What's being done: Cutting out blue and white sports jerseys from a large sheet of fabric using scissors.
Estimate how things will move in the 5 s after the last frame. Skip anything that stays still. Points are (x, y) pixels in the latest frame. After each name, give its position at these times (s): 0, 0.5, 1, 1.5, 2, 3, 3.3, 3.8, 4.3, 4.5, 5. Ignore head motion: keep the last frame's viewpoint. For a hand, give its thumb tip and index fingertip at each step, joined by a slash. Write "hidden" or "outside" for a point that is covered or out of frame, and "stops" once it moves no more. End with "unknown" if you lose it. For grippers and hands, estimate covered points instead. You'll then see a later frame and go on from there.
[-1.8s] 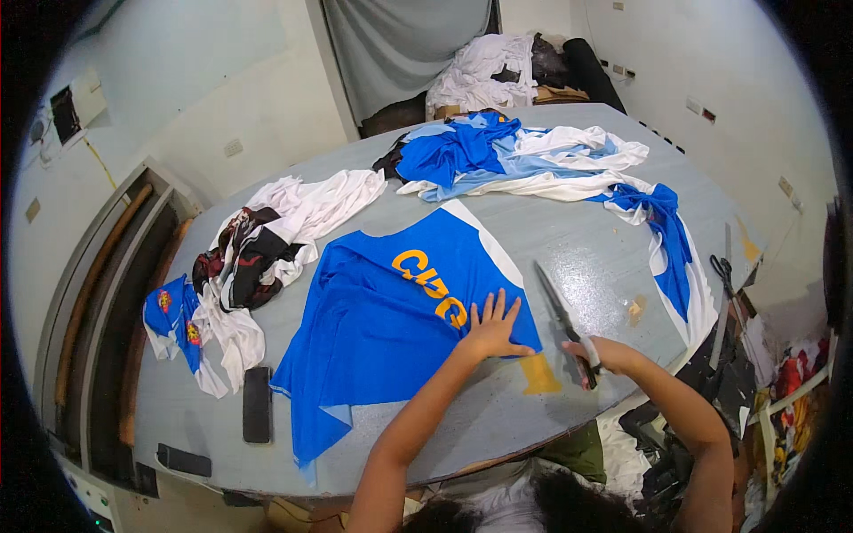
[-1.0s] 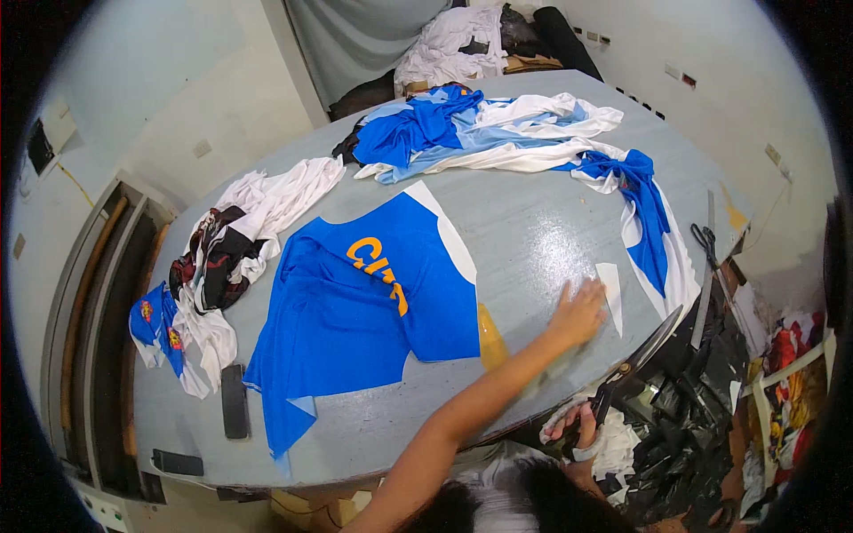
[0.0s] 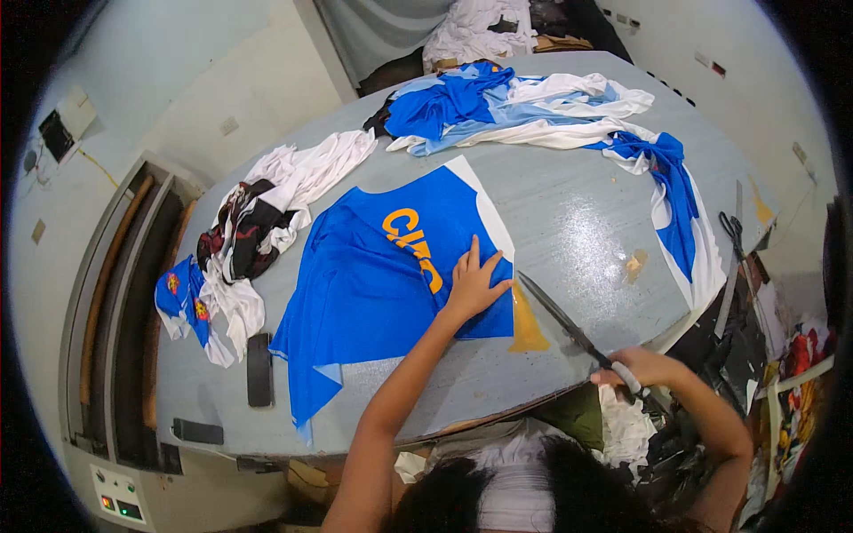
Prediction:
large black scissors with white-wrapped handle: (586, 345) (576, 301) (575, 295) (574, 294) (573, 292) (566, 307) (558, 305) (546, 307) (531, 300) (527, 295) (527, 295)
left hand: (514, 283)/(503, 250) (516, 288)/(484, 243) (516, 290)/(478, 238) (516, 291)/(477, 235) (516, 293)/(479, 234) (515, 279)/(480, 240) stops
right hand: (595, 376)/(612, 386) (590, 338)/(610, 334) (588, 333)/(612, 323) (591, 328)/(613, 323) (592, 320)/(613, 322) (585, 344)/(601, 341) (567, 340)/(588, 347) (540, 334)/(573, 350) (527, 330)/(552, 353) (518, 321)/(540, 341) (520, 336)/(531, 344)

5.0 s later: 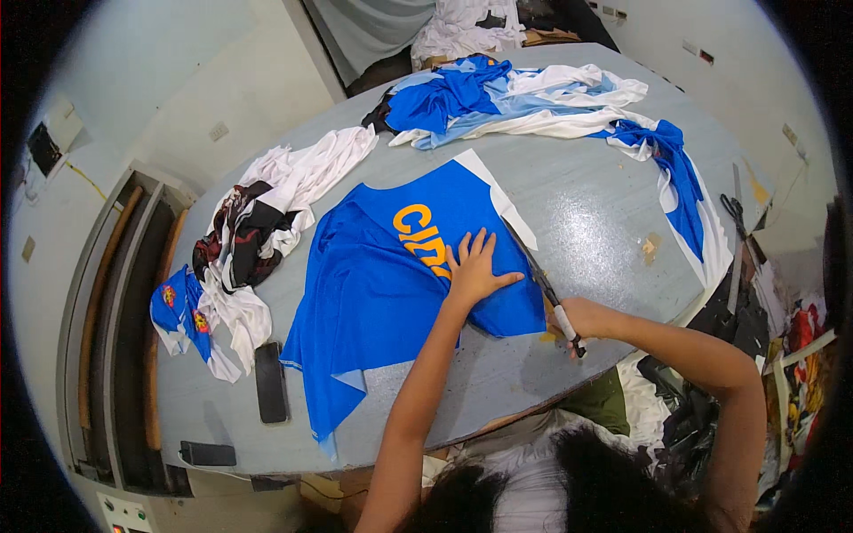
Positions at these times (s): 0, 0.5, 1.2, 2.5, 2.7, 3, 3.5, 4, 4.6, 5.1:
large black scissors with white-wrapped handle: (546, 285) (538, 275) (518, 254) (498, 236) (495, 237) (498, 236) (513, 235) (512, 231) (537, 240) (537, 242)
right hand: (543, 327)/(554, 334) (540, 312)/(545, 323) (510, 282)/(515, 293) (481, 255)/(487, 263) (481, 257)/(485, 263) (482, 256)/(487, 261) (499, 249)/(512, 273) (502, 242)/(521, 267) (539, 259)/(567, 281) (536, 260)/(554, 278)

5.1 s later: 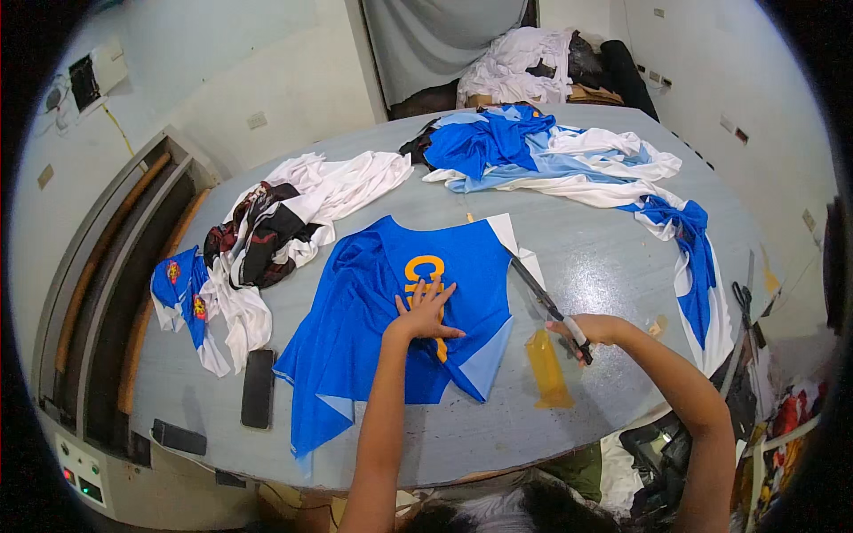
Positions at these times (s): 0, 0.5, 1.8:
large black scissors with white-wrapped handle: (550, 308) (542, 302) (522, 271)
right hand: (546, 325)/(559, 345) (532, 317)/(552, 344) (515, 289)/(533, 309)

